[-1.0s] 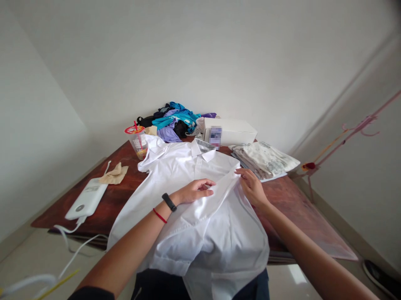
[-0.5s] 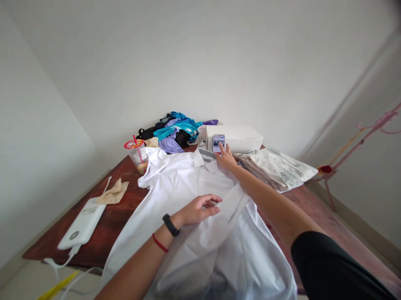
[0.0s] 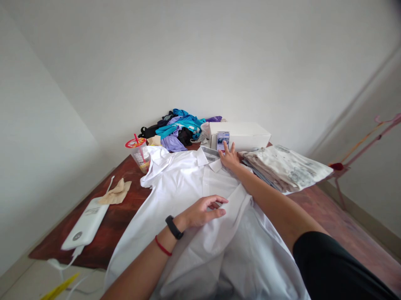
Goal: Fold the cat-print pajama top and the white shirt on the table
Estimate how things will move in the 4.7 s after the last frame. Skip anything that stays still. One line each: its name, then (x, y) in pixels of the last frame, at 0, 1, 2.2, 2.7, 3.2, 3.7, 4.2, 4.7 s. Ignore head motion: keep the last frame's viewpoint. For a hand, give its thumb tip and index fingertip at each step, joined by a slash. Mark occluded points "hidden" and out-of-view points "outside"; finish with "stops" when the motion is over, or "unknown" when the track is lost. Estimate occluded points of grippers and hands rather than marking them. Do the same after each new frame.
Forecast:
white long-sleeved collared shirt: (197, 229) (198, 231) (203, 233) (210, 236) (208, 232) (214, 241) stops
left hand: (228, 213)/(229, 203) (226, 213)/(229, 204) (247, 250)/(240, 210) (215, 253)/(216, 250) unknown
right hand: (220, 151)/(227, 141) (219, 150)/(224, 141) (261, 183)/(253, 182) (257, 187)/(252, 186) (255, 187)/(252, 187) (252, 188)/(249, 184) (254, 186)/(251, 179) (259, 191)/(250, 186)

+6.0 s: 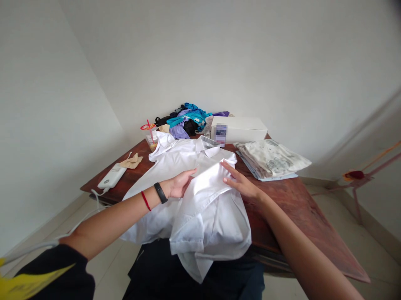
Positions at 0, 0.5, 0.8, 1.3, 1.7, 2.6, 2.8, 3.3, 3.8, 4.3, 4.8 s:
left hand: (201, 172)/(208, 183) (206, 186)/(208, 191) (206, 176)/(202, 178) (203, 179)/(195, 177) (236, 165)/(234, 155) unknown
right hand: (223, 179)/(220, 162) (227, 175)/(223, 164) (227, 176)/(223, 166) (224, 187)/(220, 176) (223, 193)/(219, 179) (228, 172)/(225, 170) (227, 173)/(225, 172) (227, 178)/(225, 178) stops

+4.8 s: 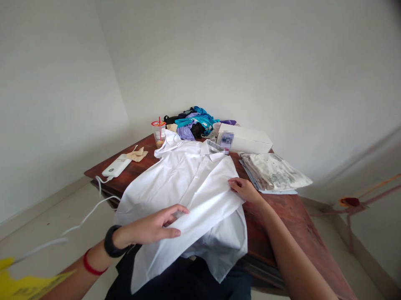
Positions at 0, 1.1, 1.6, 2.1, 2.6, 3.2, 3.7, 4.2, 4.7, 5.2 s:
left hand: (181, 234)/(188, 215) (174, 227)/(170, 233) (176, 216)/(175, 207) (154, 165)/(152, 171) (164, 179)/(160, 177) (216, 163)/(211, 162) (228, 158)/(231, 156) (227, 167)/(228, 160) (210, 190)/(215, 181) (209, 189)/(214, 181)
right hand: (230, 183)/(227, 184) (230, 183)/(228, 183) (235, 177)/(232, 179) (241, 173)/(238, 174) (228, 193)/(224, 175) (238, 192)/(224, 184) (242, 194)/(227, 187) (242, 192)/(232, 183) (230, 170)/(226, 168) (221, 149)/(225, 140)

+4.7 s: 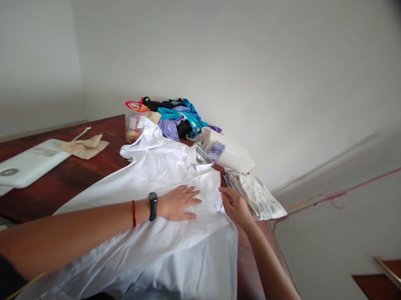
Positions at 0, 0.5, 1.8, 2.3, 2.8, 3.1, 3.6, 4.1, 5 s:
white long-sleeved collared shirt: (166, 221) (162, 216) (161, 216) (162, 216) (169, 218) (173, 221) (176, 224) (178, 224) (174, 225)
left hand: (196, 218)/(202, 203) (195, 216)/(201, 203) (194, 216)/(200, 203) (194, 213)/(200, 202) (189, 198)/(190, 186) (162, 198)/(155, 190) (124, 246)/(118, 234) (111, 212)/(97, 213) (153, 167)/(146, 156)
right hand: (223, 193)/(217, 188) (210, 160)/(215, 151) (213, 170)/(214, 161) (211, 201)/(210, 189) (213, 201)/(212, 189) (214, 201)/(213, 189) (215, 202)/(214, 189) (211, 229)/(206, 199) (211, 225)/(203, 203)

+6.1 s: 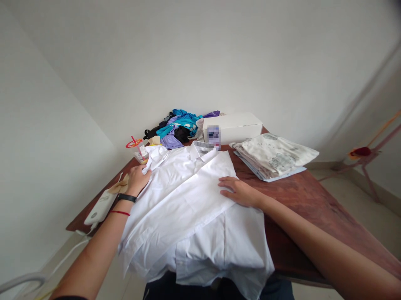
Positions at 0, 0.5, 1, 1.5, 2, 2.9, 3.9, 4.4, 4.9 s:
left hand: (150, 170)/(146, 167) (168, 158)/(165, 155) (165, 159)/(162, 158) (169, 157)/(164, 158) unknown
right hand: (220, 191)/(217, 187) (221, 191)/(217, 186) (222, 193)/(217, 186) (222, 195)/(217, 186) (222, 194)/(217, 187) (225, 174)/(216, 176) (239, 205)/(229, 199) (239, 207)/(229, 203) (239, 207)/(227, 202)

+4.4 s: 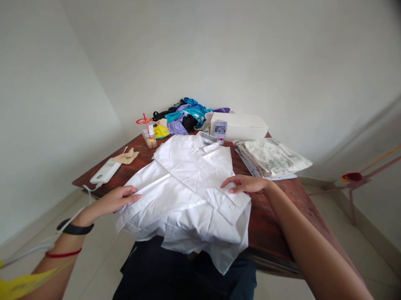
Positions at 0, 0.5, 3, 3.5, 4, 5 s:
left hand: (142, 198)/(132, 201) (131, 194)/(125, 197) (153, 148)/(151, 148) (155, 149)/(153, 151) (190, 175)/(191, 162) (201, 186)/(201, 172)
right hand: (230, 194)/(222, 190) (231, 193)/(220, 189) (230, 196)/(220, 193) (234, 205)/(221, 196) (234, 204)/(221, 195) (225, 197)/(219, 196)

